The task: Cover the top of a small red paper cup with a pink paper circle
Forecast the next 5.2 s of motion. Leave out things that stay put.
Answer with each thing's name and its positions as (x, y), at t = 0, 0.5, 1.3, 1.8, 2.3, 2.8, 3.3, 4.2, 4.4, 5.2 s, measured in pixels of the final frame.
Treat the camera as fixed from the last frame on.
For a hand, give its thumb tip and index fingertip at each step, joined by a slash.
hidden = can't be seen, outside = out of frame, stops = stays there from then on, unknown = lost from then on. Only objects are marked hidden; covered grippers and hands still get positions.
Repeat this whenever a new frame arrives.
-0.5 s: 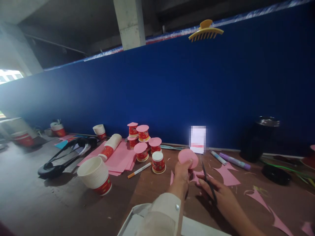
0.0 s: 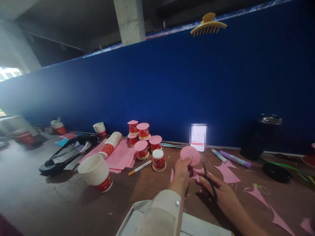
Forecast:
pink paper circle: (190, 155) (192, 157) (194, 158) (198, 158) stops
black-handled scissors: (207, 177) (208, 177) (215, 175) stops
left hand: (193, 156)/(188, 158) (195, 156)/(191, 157) (199, 159)/(194, 156) (201, 162)/(198, 160) (202, 162)/(198, 159) (204, 163)/(200, 160) stops
right hand: (199, 175)/(196, 173) (200, 175)/(196, 173) (206, 172)/(201, 170) (205, 175)/(201, 173) (205, 174)/(201, 171) (206, 175)/(202, 174) (204, 183)/(202, 175) (205, 175)/(201, 173) (205, 176)/(201, 173) (202, 186)/(200, 177)

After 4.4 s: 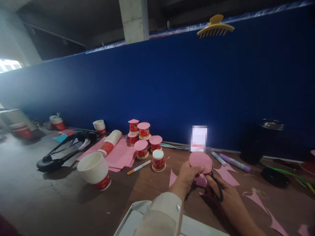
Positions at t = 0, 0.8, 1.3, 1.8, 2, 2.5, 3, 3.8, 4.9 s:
right hand: (205, 178)/(200, 176) (202, 189)/(199, 179) (204, 179)/(200, 175) (204, 179)/(200, 174) (203, 186)/(201, 177) (204, 186)/(200, 176) (207, 178)/(202, 174) (205, 191)/(200, 177) (205, 190)/(202, 180)

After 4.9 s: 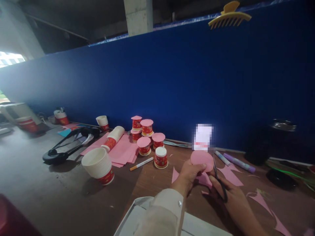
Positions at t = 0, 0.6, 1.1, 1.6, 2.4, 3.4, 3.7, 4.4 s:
right hand: (208, 189)/(205, 179) (210, 188)/(205, 176) (210, 186)/(207, 174) (211, 183)/(206, 173) unknown

